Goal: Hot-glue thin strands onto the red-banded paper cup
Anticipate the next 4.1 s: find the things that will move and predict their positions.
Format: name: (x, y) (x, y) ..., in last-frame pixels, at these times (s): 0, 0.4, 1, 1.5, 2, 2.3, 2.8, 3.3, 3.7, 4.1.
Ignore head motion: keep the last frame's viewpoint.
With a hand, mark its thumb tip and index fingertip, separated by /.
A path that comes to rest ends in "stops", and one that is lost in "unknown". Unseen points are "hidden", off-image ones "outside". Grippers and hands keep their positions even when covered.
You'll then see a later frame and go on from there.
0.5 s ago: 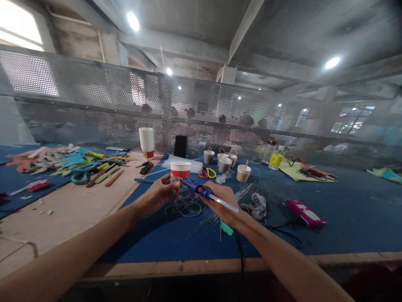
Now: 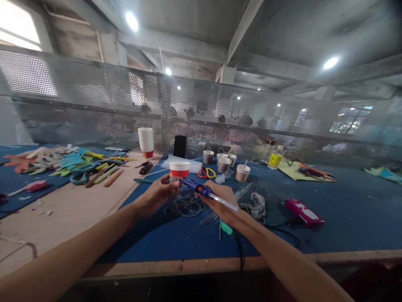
blue hot glue gun: (199, 188) (198, 187) (199, 186) (200, 186) (201, 186) (202, 185) (203, 183) (207, 178) (215, 173) (211, 183)
right hand: (200, 194)/(203, 193) (200, 193)/(204, 194) (201, 193)/(205, 192) (201, 193)/(205, 193) (202, 192)/(206, 192) (203, 191)/(206, 192) (203, 190)/(207, 190) (204, 185)/(208, 186) (211, 176)/(213, 182) (208, 186)/(222, 194)

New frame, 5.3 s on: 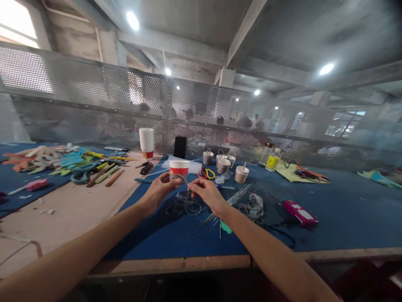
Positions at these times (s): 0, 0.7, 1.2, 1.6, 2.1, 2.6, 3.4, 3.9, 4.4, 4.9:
red-banded paper cup: (179, 171) (181, 173) (183, 174) (184, 175) (186, 176) (186, 176) (186, 177) (186, 177) stops
left hand: (183, 180)/(179, 175) (184, 181)/(182, 177) (185, 183)/(185, 177) (185, 183)/(186, 178) stops
right hand: (186, 184)/(189, 188) (190, 181)/(193, 184) (195, 178)/(197, 181) (195, 179)/(198, 181) (195, 179)/(198, 181) (194, 180)/(197, 183) (195, 181)/(197, 184) (193, 179)/(198, 183) (192, 180)/(193, 180) (195, 178)/(193, 184)

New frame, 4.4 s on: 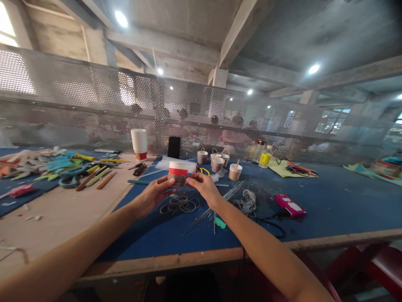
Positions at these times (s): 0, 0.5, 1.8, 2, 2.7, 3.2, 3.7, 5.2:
left hand: (176, 179)/(181, 177) (178, 182)/(182, 178) (178, 180)/(179, 178) (179, 180)/(181, 177) (180, 183)/(184, 178) (181, 185)/(185, 179) (181, 186)/(186, 179) (177, 182)/(175, 178)
right hand: (186, 179)/(188, 179) (189, 177)/(187, 182) (182, 182)/(183, 186) (187, 178)/(187, 182) (190, 179)/(192, 184) (190, 180)/(190, 184) (190, 181)/(190, 184) (181, 186)/(184, 184)

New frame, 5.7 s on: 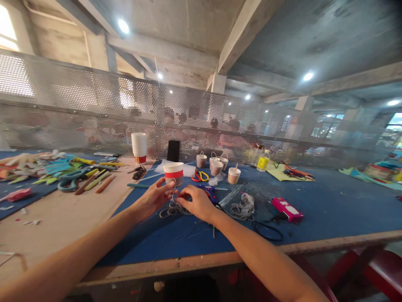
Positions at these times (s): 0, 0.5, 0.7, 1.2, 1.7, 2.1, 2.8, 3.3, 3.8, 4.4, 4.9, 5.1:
blue hot glue gun: (209, 192) (202, 188) (204, 189) (207, 178) (204, 169) (205, 170) (197, 183) stops
right hand: (176, 200)/(177, 200) (201, 190)/(207, 192) (205, 192)/(214, 193) (208, 187)/(214, 192) (202, 179)/(206, 177) (200, 179)/(198, 179) (191, 188)/(194, 187) (190, 190)/(196, 191) stops

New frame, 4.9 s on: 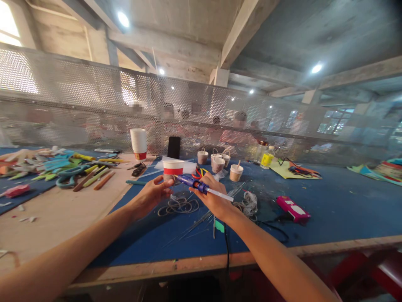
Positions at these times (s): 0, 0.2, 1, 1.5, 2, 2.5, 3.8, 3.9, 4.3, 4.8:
blue hot glue gun: (195, 184) (195, 184) (197, 182) (197, 182) (198, 181) (199, 180) (196, 184) (198, 180) (207, 169) (209, 180)
left hand: (176, 183)/(174, 178) (175, 182)/(173, 178) (175, 181)/(174, 178) (174, 181)/(174, 178) (174, 181)/(174, 177) (174, 181)/(174, 177) (176, 183)/(176, 179) (175, 182)/(175, 179) (172, 179)/(175, 178) (169, 176)/(176, 175)
right hand: (191, 187)/(198, 187) (191, 187)/(198, 187) (194, 185)/(200, 186) (195, 184)/(201, 185) (197, 184)/(201, 185) (197, 184)/(202, 184) (193, 187)/(198, 187) (192, 186)/(197, 186) (202, 175)/(204, 181) (199, 186)/(206, 187)

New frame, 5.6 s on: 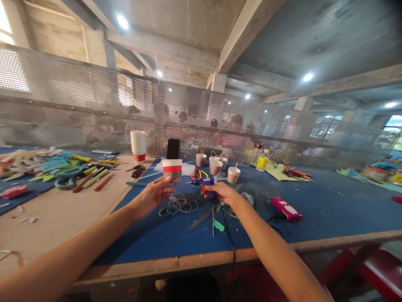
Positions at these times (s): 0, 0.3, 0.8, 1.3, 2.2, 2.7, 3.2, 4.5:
red-banded paper cup: (172, 170) (172, 171) (173, 171) (177, 174) (182, 177) (183, 179) stops
left hand: (172, 179)/(176, 178) (173, 179)/(174, 178) (174, 179)/(174, 178) (179, 183)/(180, 178) (182, 185)/(184, 182) (182, 187)/(186, 183) stops
right hand: (203, 188)/(204, 189) (202, 188)/(206, 190) (204, 191)/(211, 192) (185, 191)/(187, 189) (192, 181)/(194, 185) stops

